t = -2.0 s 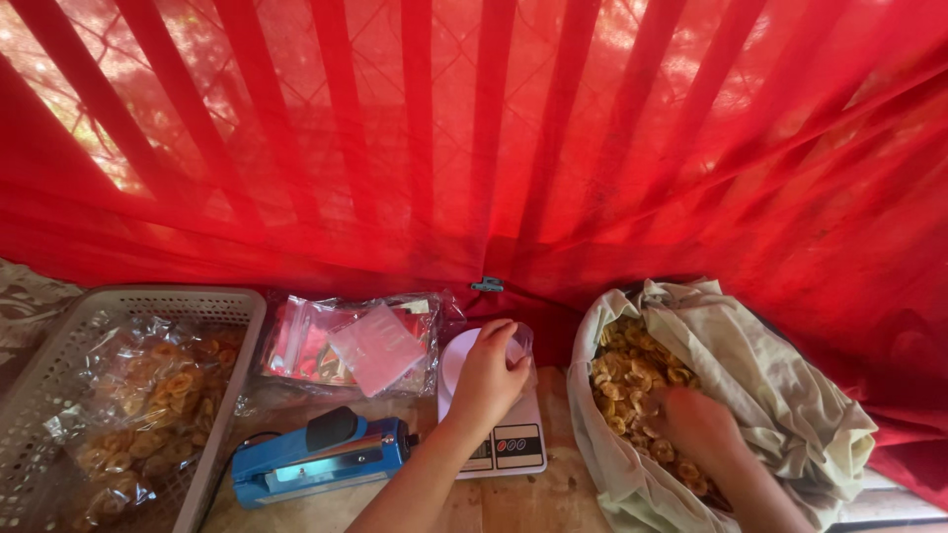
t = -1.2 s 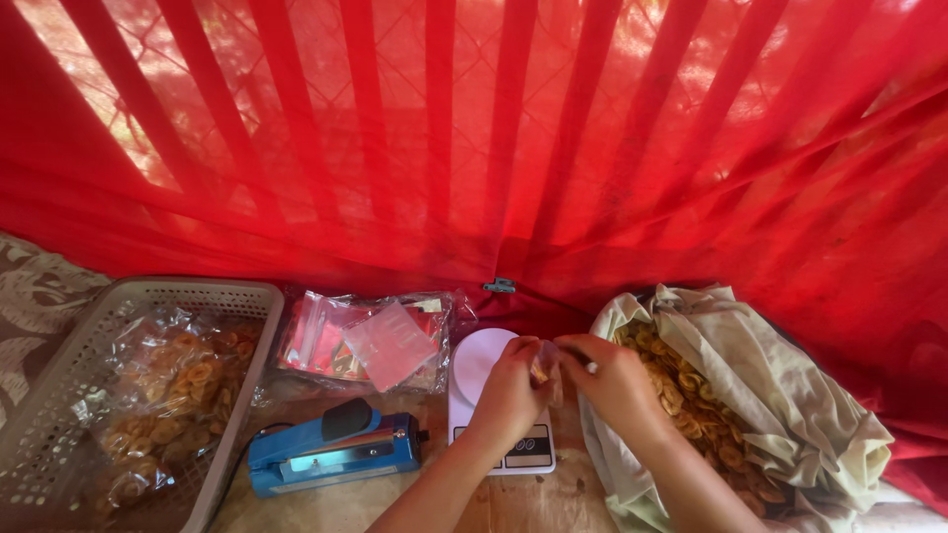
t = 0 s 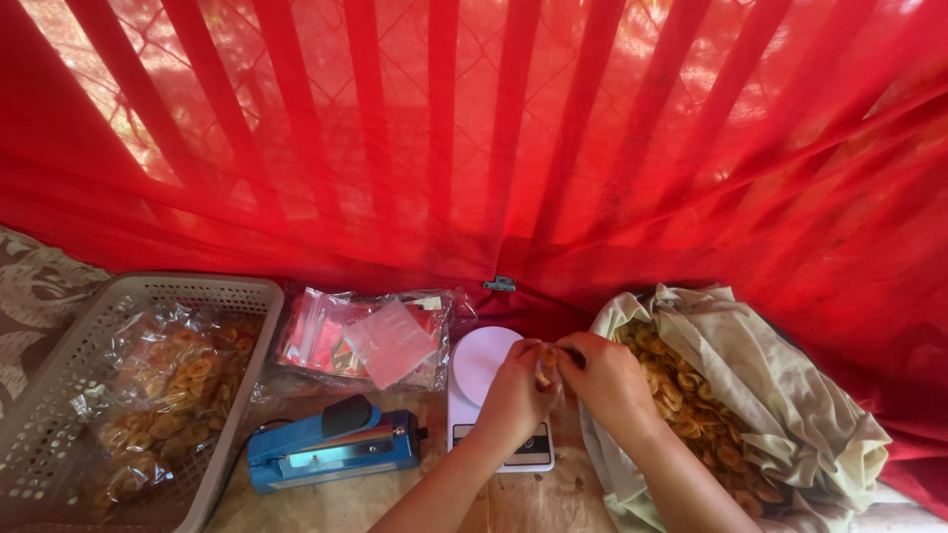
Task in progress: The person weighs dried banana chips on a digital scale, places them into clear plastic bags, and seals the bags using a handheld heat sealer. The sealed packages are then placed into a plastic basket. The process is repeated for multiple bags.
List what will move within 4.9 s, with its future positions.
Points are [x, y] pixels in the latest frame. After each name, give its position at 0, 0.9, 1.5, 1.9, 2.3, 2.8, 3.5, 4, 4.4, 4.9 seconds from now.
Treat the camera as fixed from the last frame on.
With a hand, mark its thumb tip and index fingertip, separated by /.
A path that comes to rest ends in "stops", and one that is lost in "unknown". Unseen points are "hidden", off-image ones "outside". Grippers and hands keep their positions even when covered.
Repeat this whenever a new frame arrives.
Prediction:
small clear plastic bag for banana chips: [548, 372] [534, 365] [548, 375] [535, 361] [546, 374] [535, 366] stops
left hand: [556, 384]/[549, 350] [540, 382]/[533, 344] [556, 384]/[548, 353] [541, 375]/[533, 338] [551, 392]/[546, 353] [542, 379]/[532, 340] [537, 378]/[530, 342] [536, 377]/[528, 342] [541, 381]/[533, 344] [543, 383]/[534, 346]
right hand: [558, 354]/[558, 348] [657, 438]/[660, 429] [573, 367]/[576, 359] [673, 456]/[683, 446] [619, 379]/[627, 368] [631, 360]/[632, 351] [658, 421]/[659, 399] [689, 422]/[684, 407] [675, 461]/[673, 436] [698, 475]/[699, 457]

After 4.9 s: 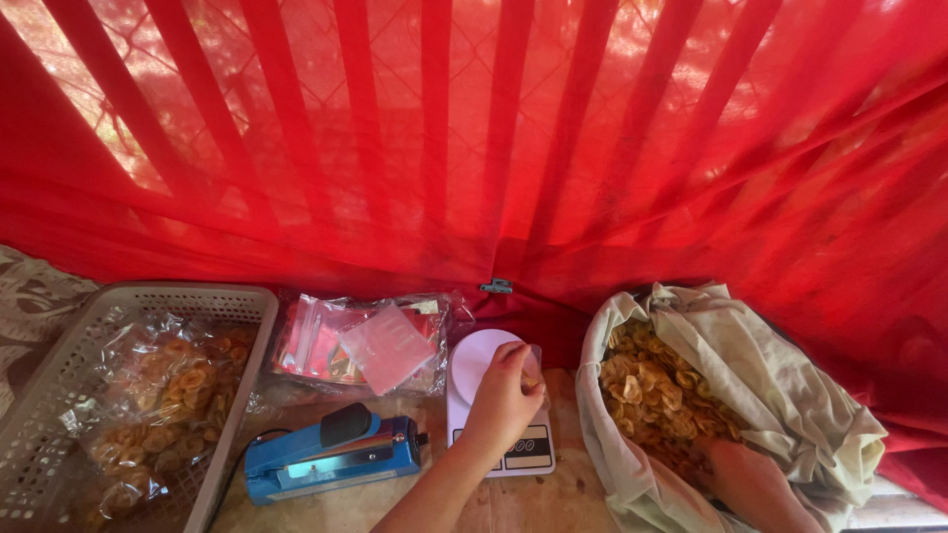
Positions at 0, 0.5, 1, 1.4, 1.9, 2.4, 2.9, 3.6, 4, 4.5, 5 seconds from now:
small clear plastic bag for banana chips: [533, 370] [539, 374] [548, 380] [545, 382] [542, 367] [554, 382] [537, 367] [536, 374] [549, 382] [541, 370] [555, 381]
left hand: [542, 385]/[533, 348] [546, 395]/[538, 353] [555, 396]/[547, 354] [554, 399]/[552, 361] [548, 383]/[535, 343] [563, 401]/[551, 359] [544, 384]/[530, 344] [543, 393]/[532, 350] [556, 398]/[543, 356] [546, 385]/[533, 344] [564, 399]/[552, 357]
right hand: [697, 475]/[698, 457] [693, 466]/[689, 453] [639, 394]/[641, 385] [547, 378]/[546, 367] [647, 435]/[648, 411] [587, 373]/[590, 365] [681, 460]/[681, 451] [680, 455]/[676, 450] [566, 375]/[568, 357] [629, 427]/[631, 410] [575, 373]/[578, 363]

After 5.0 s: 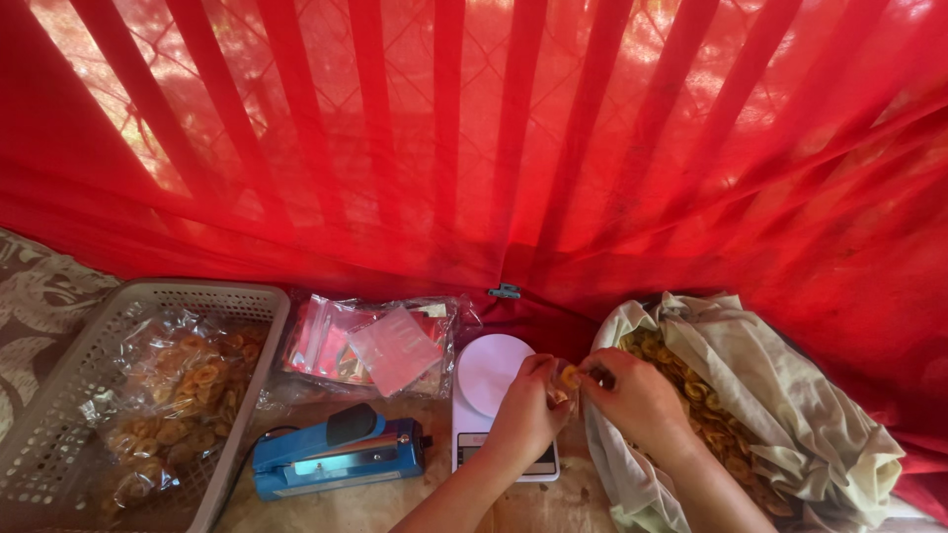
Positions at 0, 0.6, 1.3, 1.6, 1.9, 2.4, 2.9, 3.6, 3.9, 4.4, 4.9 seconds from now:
small clear plastic bag for banana chips: [561, 388] [540, 375] [540, 377] [538, 372] [548, 378] [542, 376] [551, 380] [541, 370] [550, 378] [562, 386] [555, 386]
left hand: [571, 406]/[559, 364] [546, 389]/[534, 348] [549, 387]/[535, 344] [545, 386]/[532, 345] [554, 396]/[543, 352] [549, 393]/[539, 351] [556, 398]/[545, 355] [550, 385]/[536, 344] [555, 392]/[541, 350] [569, 406]/[557, 361] [562, 394]/[552, 357]
right hand: [582, 380]/[585, 370] [647, 457]/[649, 427] [664, 417]/[670, 397] [671, 440]/[667, 424] [668, 430]/[657, 412] [611, 402]/[605, 398] [642, 399]/[640, 384] [668, 432]/[663, 417] [674, 451]/[666, 429] [617, 376]/[608, 362] [579, 368]/[574, 357]

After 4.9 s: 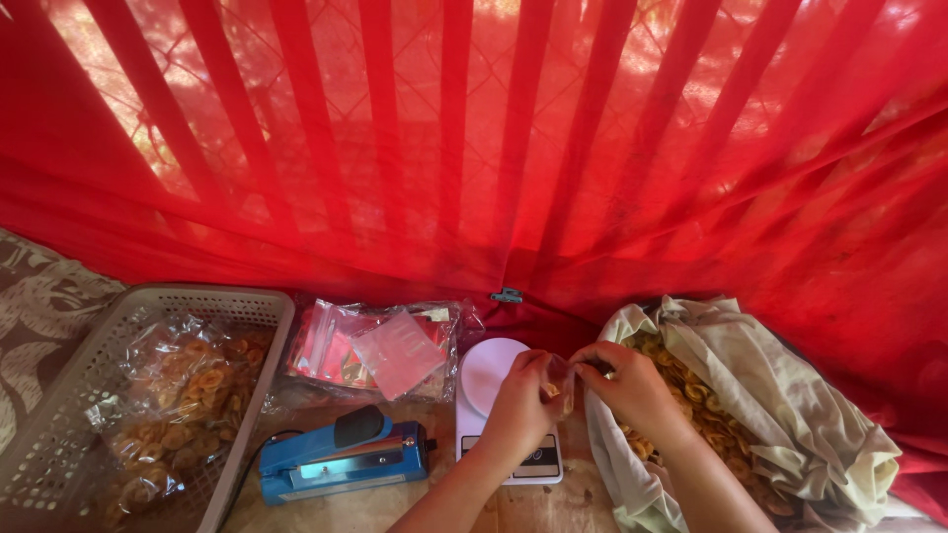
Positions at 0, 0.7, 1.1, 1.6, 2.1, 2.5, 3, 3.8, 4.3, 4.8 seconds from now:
small clear plastic bag for banana chips: [557, 386] [547, 374] [561, 386] [549, 375] [559, 382] [551, 375] [545, 371] [564, 384] [546, 374] [546, 376]
left hand: [564, 394]/[554, 358] [554, 389]/[540, 348] [567, 400]/[561, 364] [555, 392]/[543, 350] [565, 396]/[555, 356] [556, 386]/[543, 345] [552, 385]/[537, 341] [570, 404]/[557, 360] [553, 389]/[538, 347] [554, 393]/[541, 351]
right hand: [581, 369]/[575, 358] [658, 419]/[657, 412] [586, 376]/[585, 370] [644, 443]/[647, 432] [592, 375]/[594, 370] [643, 392]/[649, 389] [672, 434]/[676, 417] [622, 373]/[621, 363] [656, 447]/[649, 426] [678, 416]/[671, 401]

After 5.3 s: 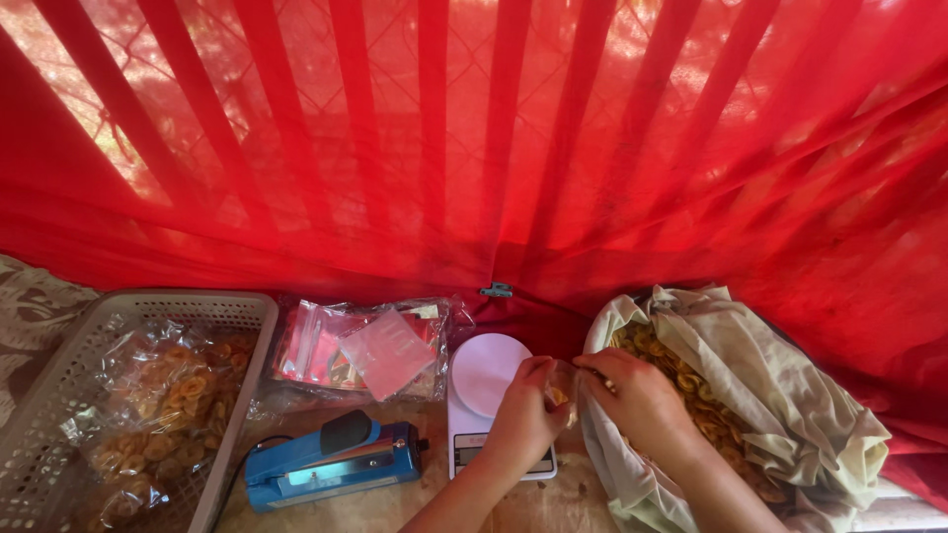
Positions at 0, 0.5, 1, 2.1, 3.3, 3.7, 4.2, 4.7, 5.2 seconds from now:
small clear plastic bag for banana chips: [560, 389] [532, 364] [533, 380] [491, 377] [495, 374] [495, 382] [497, 373] stops
left hand: [570, 408]/[554, 363] [544, 377]/[527, 337] [542, 374]/[532, 347] [475, 397]/[475, 384] [486, 411]/[498, 390] [487, 382]/[501, 372] [487, 361]/[493, 352] [480, 352]/[488, 339] [495, 382]/[497, 362]
right hand: [584, 379]/[579, 362] [649, 433]/[653, 425] [550, 364]/[534, 352] [643, 373]/[642, 364] [671, 461]/[660, 432] [628, 405]/[625, 403] [502, 368]/[501, 364] [510, 365]/[501, 356] [569, 368]/[567, 355]

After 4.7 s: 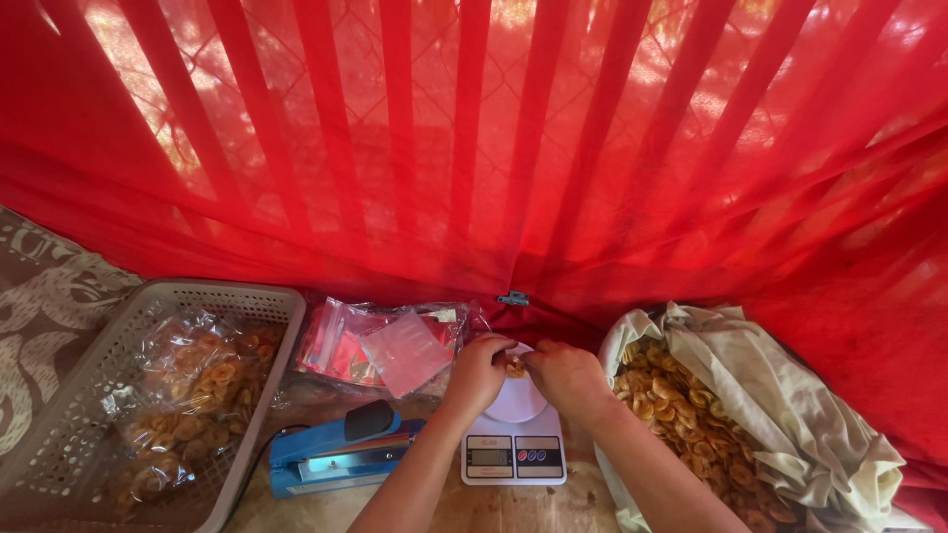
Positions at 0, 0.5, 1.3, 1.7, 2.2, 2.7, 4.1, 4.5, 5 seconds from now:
small clear plastic bag for banana chips: [514, 366] [516, 372] [514, 370] [515, 368] [512, 369] [511, 370] [528, 382] [534, 411] [546, 387]
left hand: [504, 354]/[513, 343] [518, 385]/[521, 365] [499, 389]/[515, 381] [501, 389]/[516, 381] [489, 389]/[502, 380] [486, 398]/[498, 389] [500, 390]/[500, 376] [514, 411]/[502, 401] [529, 365]/[523, 317]
right hand: [533, 370]/[524, 360] [592, 376]/[590, 364] [692, 468]/[699, 455] [688, 475]/[689, 466] [633, 441]/[635, 435] [556, 394]/[568, 394] [568, 393]/[561, 381] [560, 410]/[566, 406] [572, 381]/[567, 345]

